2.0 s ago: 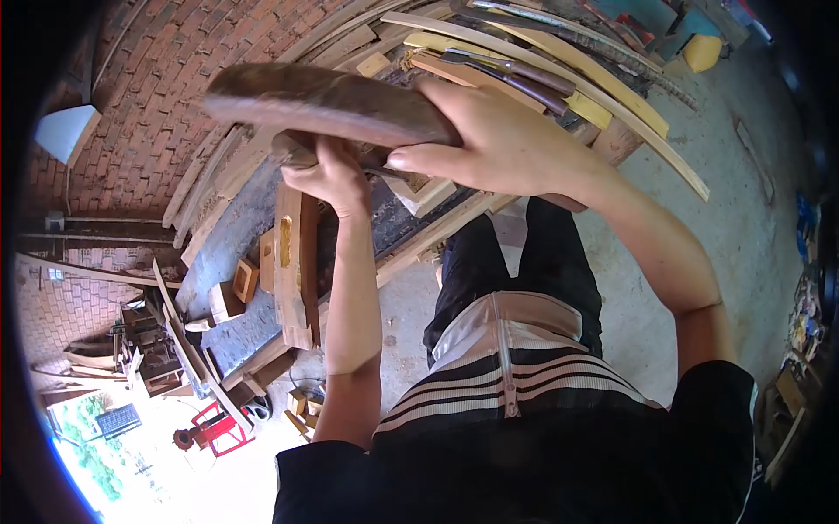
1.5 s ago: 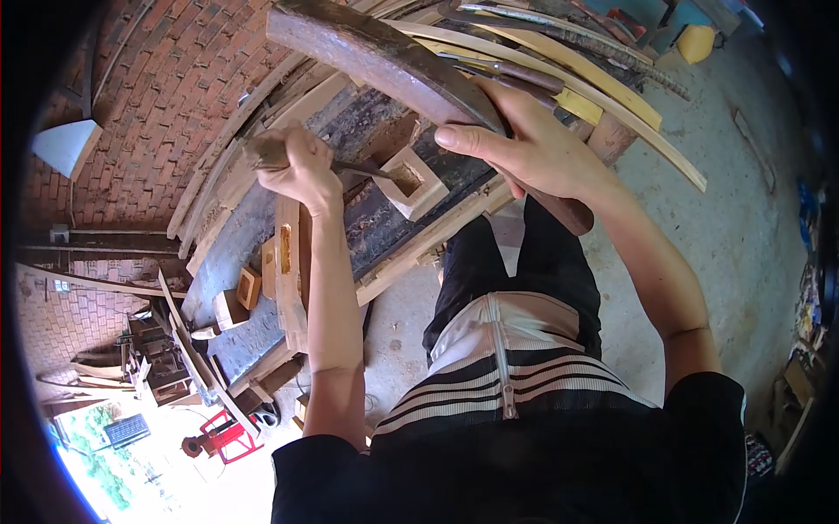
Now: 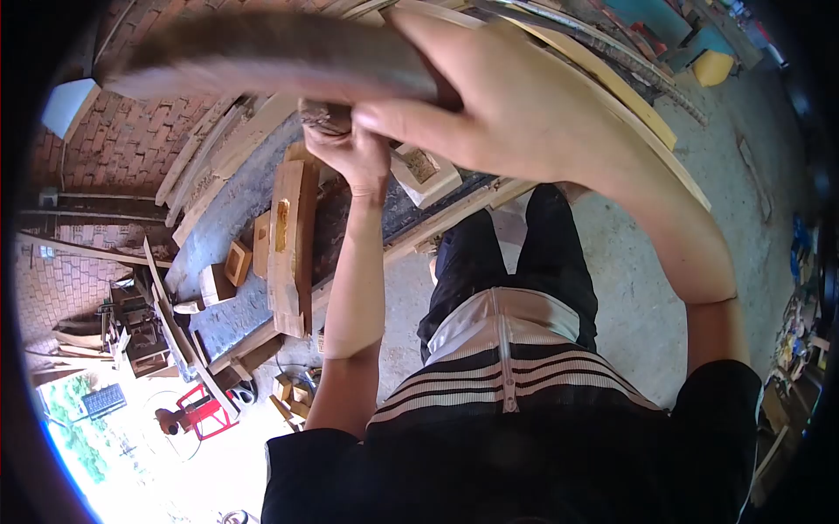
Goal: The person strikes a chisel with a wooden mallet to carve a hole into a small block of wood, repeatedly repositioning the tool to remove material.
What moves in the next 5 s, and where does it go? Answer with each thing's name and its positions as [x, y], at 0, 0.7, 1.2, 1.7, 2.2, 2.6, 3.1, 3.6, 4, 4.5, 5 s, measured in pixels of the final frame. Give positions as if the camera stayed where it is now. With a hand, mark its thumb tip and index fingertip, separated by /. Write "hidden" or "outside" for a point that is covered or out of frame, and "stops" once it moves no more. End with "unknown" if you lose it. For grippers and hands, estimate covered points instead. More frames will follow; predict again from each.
dark wooden club mallet: [380, 68] [493, 111] [531, 56] [410, 101] [477, 139] [498, 127] [512, 34] [428, 115] [497, 113] [502, 91] [413, 51]
wood-handled chisel: [338, 127] [324, 146] [366, 109] [364, 133] [316, 174] [340, 145] [374, 112] [348, 135] [329, 152] [351, 121] [350, 117]
left hand: [360, 100]/[339, 95] [313, 107]/[306, 132] [394, 78]/[380, 102] [396, 110]/[373, 109] [284, 144]/[282, 165] [332, 102]/[324, 121] [404, 86]/[382, 91] [418, 106]/[387, 84] [318, 106]/[312, 129] [363, 76]/[360, 102] [370, 86]/[361, 99]
right hand: [384, 128]/[401, 62] [510, 165]/[515, 114] [498, 107]/[480, 50] [418, 147]/[447, 96] [489, 187]/[494, 171] [516, 185]/[516, 171] [445, 100]/[455, 17] [434, 163]/[480, 113] [499, 165]/[497, 149] [500, 148]/[490, 109] [418, 124]/[441, 64]

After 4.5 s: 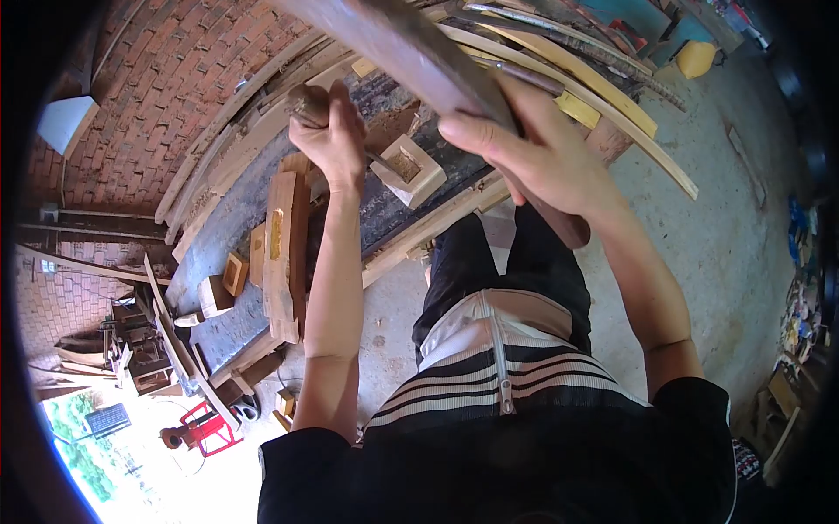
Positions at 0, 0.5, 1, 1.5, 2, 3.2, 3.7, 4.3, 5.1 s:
dark wooden club mallet: [452, 81] [372, 56] [371, 98] [457, 123] [447, 115] [381, 108] [404, 118] [523, 121] [493, 125]
wood-handled chisel: [330, 126] [329, 122] [339, 145] [299, 166] [333, 125] [303, 147] [316, 174] [324, 119] [340, 110]
left hand: [340, 85]/[337, 108] [346, 93]/[339, 106] [359, 124]/[330, 115] [269, 134]/[274, 145] [343, 93]/[340, 109] [321, 111]/[322, 109] [314, 137]/[313, 155] [329, 68]/[299, 88] [364, 73]/[365, 94]
right hand: [447, 128]/[449, 101] [378, 116]/[400, 65] [363, 144]/[406, 91] [470, 176]/[480, 127] [468, 171]/[481, 121] [395, 152]/[415, 96] [425, 167]/[450, 129] [531, 175]/[541, 158] [507, 173]/[520, 161]

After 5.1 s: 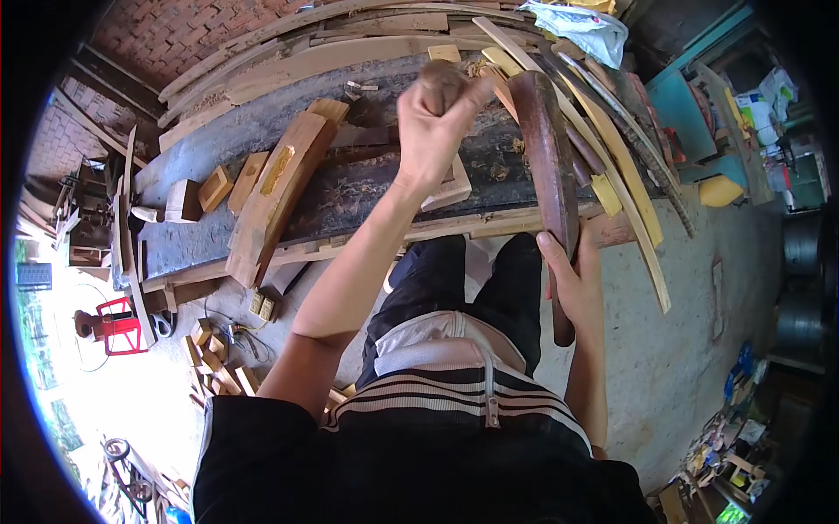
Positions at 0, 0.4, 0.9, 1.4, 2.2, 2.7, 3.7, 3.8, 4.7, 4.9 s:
dark wooden club mallet: [553, 183] [693, 154] [578, 162] [599, 172] [672, 178] [720, 215] [625, 199] [623, 204] [582, 182] [718, 229]
wood-handled chisel: [439, 94] [517, 168] [505, 173] [508, 158] [497, 164] [503, 195] [514, 187] [516, 184] [507, 204] [512, 202]
left hand: [486, 78]/[469, 94] [546, 167]/[538, 155] [551, 173]/[549, 157] [543, 157]/[538, 143] [533, 152]/[513, 159] [546, 186]/[520, 193] [562, 172]/[540, 178] [560, 167]/[539, 172] [534, 212]/[533, 193] [539, 207]/[536, 192]
right hand: [547, 232]/[556, 224] [612, 248]/[623, 199] [569, 237]/[589, 199] [572, 241]/[579, 224] [618, 251]/[617, 223] [623, 276]/[634, 235] [589, 265]/[599, 239] [587, 269]/[596, 245] [559, 267]/[576, 237] [638, 284]/[640, 249]

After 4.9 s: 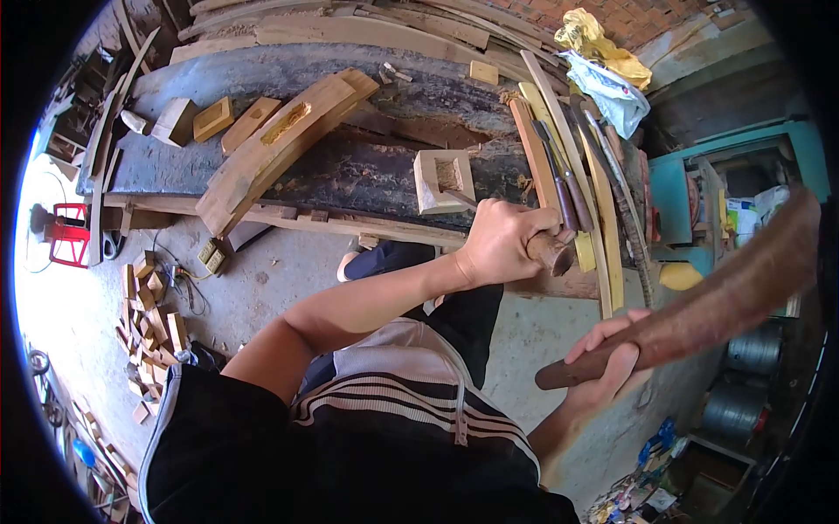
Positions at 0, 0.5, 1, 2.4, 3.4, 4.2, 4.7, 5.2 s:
dark wooden club mallet: [701, 312] [612, 252] [618, 266] [598, 230] [608, 210] [613, 251] [617, 250] [645, 247]
wood-handled chisel: [522, 236] [524, 229] [534, 202] [524, 215] [535, 175] [543, 205] [506, 110] [516, 146]
left hand: [544, 248]/[547, 234] [557, 234]/[544, 229] [576, 198]/[557, 198] [557, 225]/[562, 210] [575, 185]/[573, 165] [578, 229]/[576, 204] [567, 113]/[546, 109] [560, 153]/[547, 152]
right hand: [629, 339]/[631, 311] [554, 313]/[577, 284] [577, 314]/[582, 297] [557, 291]/[577, 275] [592, 253]/[593, 238] [590, 283]/[581, 271] [595, 282]/[583, 270] [615, 278]/[602, 261]

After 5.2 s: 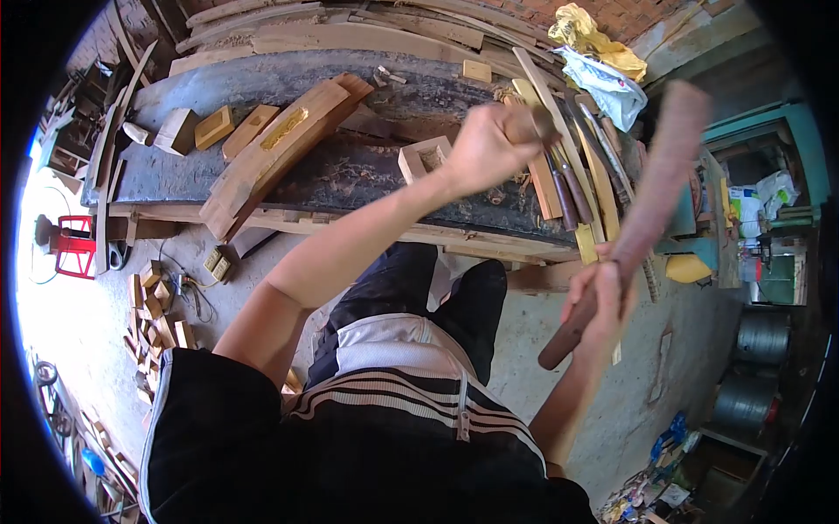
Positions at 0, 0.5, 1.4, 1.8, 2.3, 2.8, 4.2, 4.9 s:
dark wooden club mallet: [640, 229] [680, 235] [615, 232] [603, 199] [585, 208] [617, 231] [598, 217] [675, 256]
wood-handled chisel: [505, 138] [520, 199] [523, 185] [516, 176] [516, 195] [497, 113] [514, 170] [525, 200]
left hand: [549, 142]/[537, 142] [547, 214]/[552, 198] [550, 196]/[549, 180] [548, 183]/[546, 165] [552, 208]/[551, 192] [548, 115]/[530, 119] [544, 179]/[542, 159] [552, 214]/[553, 199]
right hand: [610, 261]/[598, 247] [602, 295]/[615, 267] [582, 279]/[583, 265] [560, 247]/[575, 233] [549, 264]/[565, 245] [579, 279]/[580, 265] [564, 266]/[566, 255] [587, 289]/[596, 268]

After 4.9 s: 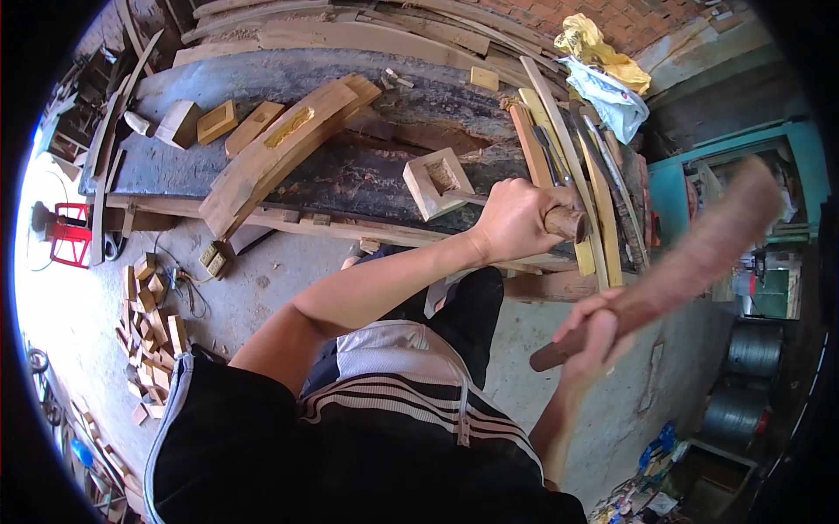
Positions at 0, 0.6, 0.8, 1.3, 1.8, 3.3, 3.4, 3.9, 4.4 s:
dark wooden club mallet: [675, 275] [607, 249] [603, 250] [597, 249] [608, 236] [605, 219] [598, 232] [593, 242] [599, 200]
wood-handled chisel: [531, 214] [482, 107] [490, 112] [493, 106] [515, 107] [505, 129] [495, 114] [451, 97] [455, 93]
small pale wood block with square hole: [438, 183] [438, 183] [438, 183] [438, 183] [469, 200] [454, 194] stops
left hand: [557, 229]/[559, 214] [529, 97]/[519, 105] [536, 101]/[525, 107] [532, 98]/[499, 84] [558, 104]/[526, 82] [544, 79]/[535, 91] [507, 54]/[518, 76] [474, 37]/[455, 45] [488, 54]/[474, 50]
right hand: [590, 304]/[598, 283] [563, 301]/[576, 286] [559, 302]/[572, 287] [557, 295]/[564, 287] [576, 278]/[574, 272] [592, 254]/[585, 232] [583, 270]/[581, 244] [578, 279]/[578, 252] [587, 227]/[578, 211]

